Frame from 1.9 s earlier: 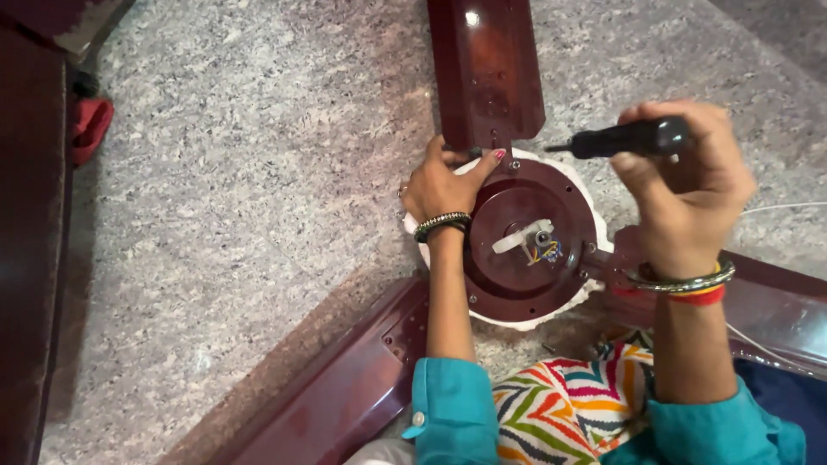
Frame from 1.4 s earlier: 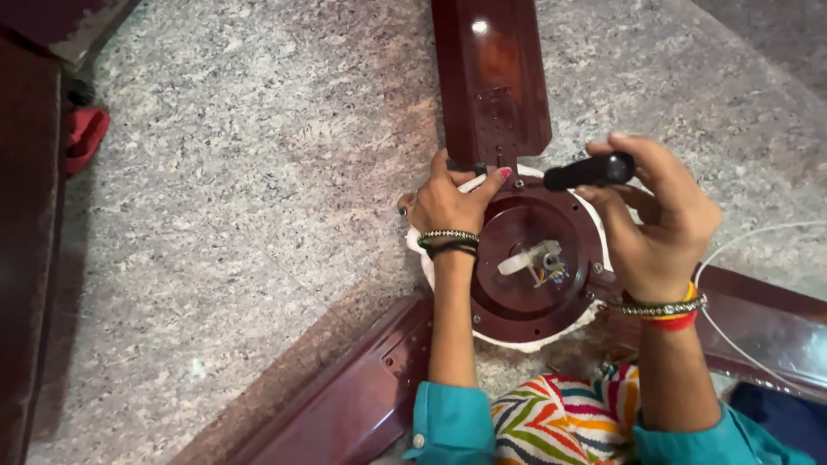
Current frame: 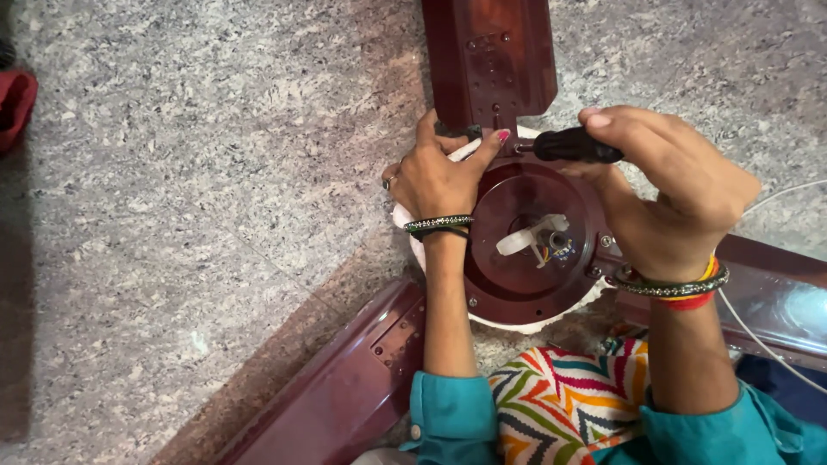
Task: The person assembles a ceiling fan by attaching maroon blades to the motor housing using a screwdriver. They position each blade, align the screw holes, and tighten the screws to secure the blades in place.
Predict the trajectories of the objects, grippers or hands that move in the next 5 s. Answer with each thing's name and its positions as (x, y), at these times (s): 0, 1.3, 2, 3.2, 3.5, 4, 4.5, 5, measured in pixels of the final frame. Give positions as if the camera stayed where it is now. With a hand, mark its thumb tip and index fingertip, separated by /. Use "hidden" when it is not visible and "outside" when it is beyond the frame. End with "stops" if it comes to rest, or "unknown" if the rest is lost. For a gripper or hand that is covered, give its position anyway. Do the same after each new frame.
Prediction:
black-handled screwdriver: (572, 145) (582, 117) (588, 109) hidden hidden (608, 100) (581, 110) (556, 131)
left hand: (499, 139)/(433, 112) (502, 137)/(435, 110) (500, 138)/(433, 111) (606, 113)/(648, 66) (609, 131)/(686, 81) (601, 112)/(627, 57) (507, 199)/(500, 136) (517, 294)/(453, 197)
right hand: (565, 149)/(599, 114) (557, 133)/(610, 82) (540, 135)/(632, 68) (556, 144)/(564, 125) (563, 143)/(569, 116) (578, 129)/(577, 101) (571, 122)/(604, 51) (554, 140)/(568, 91)

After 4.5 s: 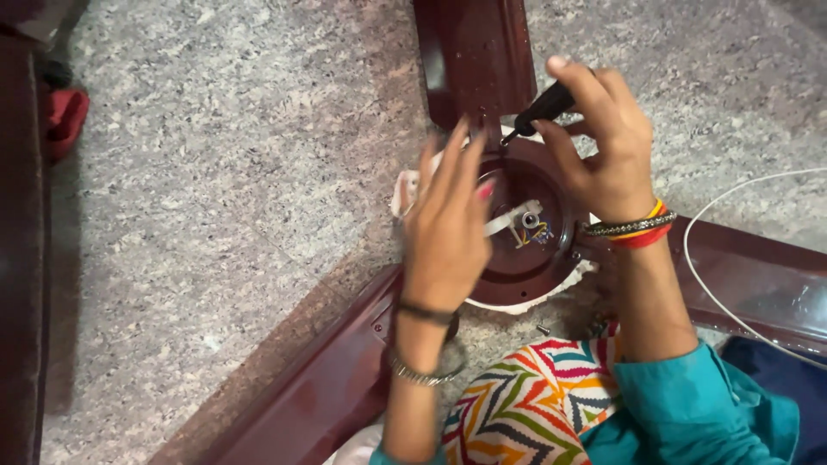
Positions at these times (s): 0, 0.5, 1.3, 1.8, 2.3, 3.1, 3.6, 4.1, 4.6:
black-handled screwdriver: (545, 107) (522, 125) (535, 117) (535, 116) (570, 118) (513, 141) (509, 137) stops
left hand: (485, 188)/(475, 132) (504, 283)/(442, 192) (507, 282)/(446, 188) (509, 284)/(448, 187) stops
right hand: (540, 120)/(558, 55) (523, 134)/(528, 89) (528, 123)/(560, 93) (524, 129)/(537, 93) (535, 119)/(586, 96) (554, 155)/(520, 131) (525, 125)/(534, 109) (521, 112)/(517, 91) (528, 122)/(543, 108)

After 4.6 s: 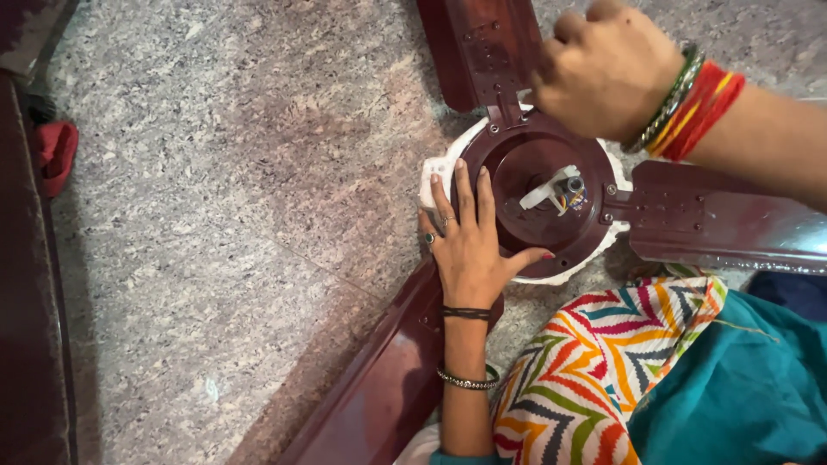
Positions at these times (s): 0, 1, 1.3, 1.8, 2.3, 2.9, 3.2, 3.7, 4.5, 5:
maroon fan blade: (479, 45) (461, 24) (450, 34) (458, 37) (456, 41) (462, 49) stops
left hand: (550, 257)/(479, 167) (462, 48)/(433, 44) (457, 46)/(429, 44) (445, 55)/(428, 42) (442, 56)/(430, 52) stops
right hand: (557, 90)/(570, 73) (566, 115)/(570, 103) (580, 103)/(581, 99) (554, 111)/(554, 105) (568, 119)/(580, 117) (545, 101)/(548, 81) (525, 123)/(538, 80) (527, 126)/(550, 75) (551, 108)/(562, 69) (543, 111)/(552, 59)

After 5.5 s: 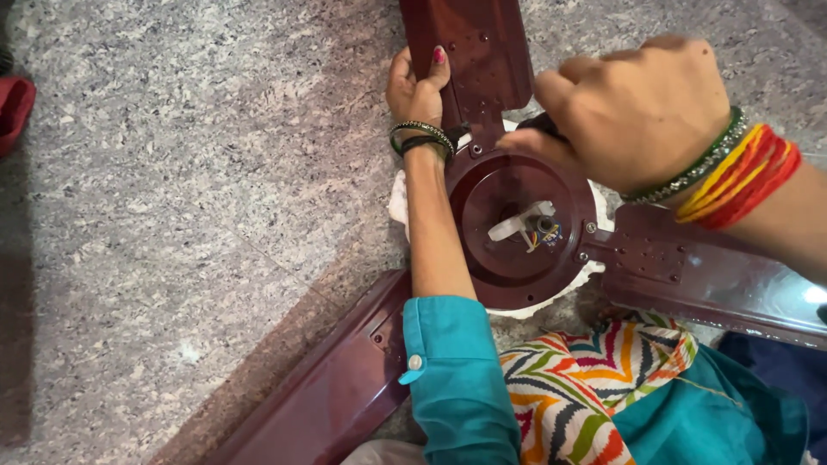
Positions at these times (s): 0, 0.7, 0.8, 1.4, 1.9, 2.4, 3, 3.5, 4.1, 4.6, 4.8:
black-handled screwdriver: (540, 125) (534, 105) (533, 108) (542, 127) (535, 122) (538, 107) (535, 123) (538, 120) (545, 120) (544, 127) (543, 132)
right hand: (518, 149)/(561, 96) (517, 123)/(586, 81) (524, 129)/(570, 67) (543, 154)/(539, 90) (522, 103)/(594, 78) (528, 118)/(588, 78) (536, 108)/(594, 73) (551, 117)/(580, 72) (567, 124)/(579, 80) (541, 150)/(564, 88) (563, 126)/(567, 94)

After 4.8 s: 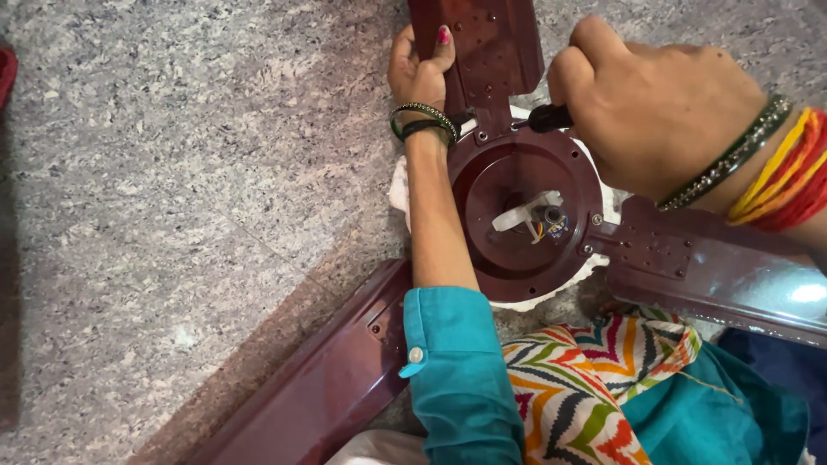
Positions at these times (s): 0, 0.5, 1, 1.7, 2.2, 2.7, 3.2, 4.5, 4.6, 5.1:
black-handled screwdriver: (550, 118) (546, 119) (552, 113) (534, 105) (541, 92) (539, 88) (520, 100) (529, 103) (530, 105) (523, 110)
left hand: (448, 32)/(432, 23) (457, 27)/(444, 15) (452, 24)/(439, 11) (434, 20)/(424, 8) (431, 223)/(410, 185) (527, 279)/(458, 205) stops
right hand: (572, 111)/(577, 77) (574, 134)/(572, 86) (587, 110)/(576, 78) (553, 104)/(566, 66) (549, 74)/(585, 46) (563, 66)/(566, 48) (534, 72)/(544, 60) (563, 88)/(577, 92) (561, 93)/(568, 74) (539, 94)/(535, 79)

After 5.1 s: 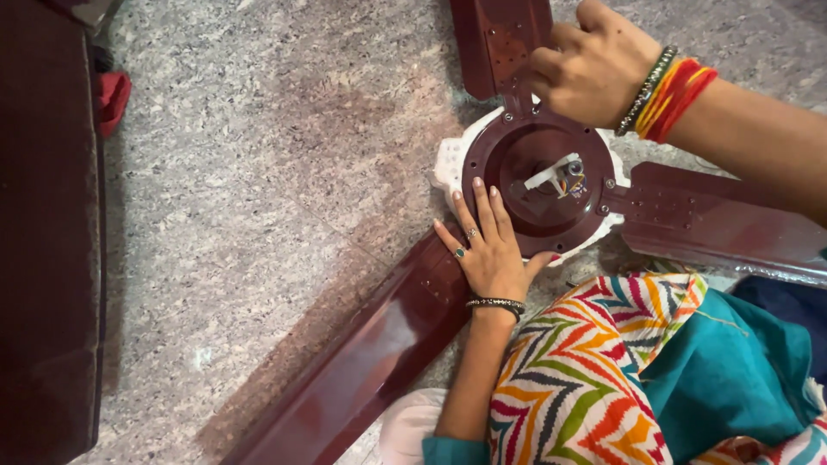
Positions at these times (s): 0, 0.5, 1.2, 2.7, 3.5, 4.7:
black-handled screwdriver: (540, 101) (555, 91) (547, 99) (557, 90) (546, 98) (578, 58)
right hand: (553, 87)/(549, 76) (560, 84)/(566, 64) (569, 98)/(549, 80) (584, 81)/(570, 80) (566, 85)/(548, 76) (556, 89)/(588, 70)

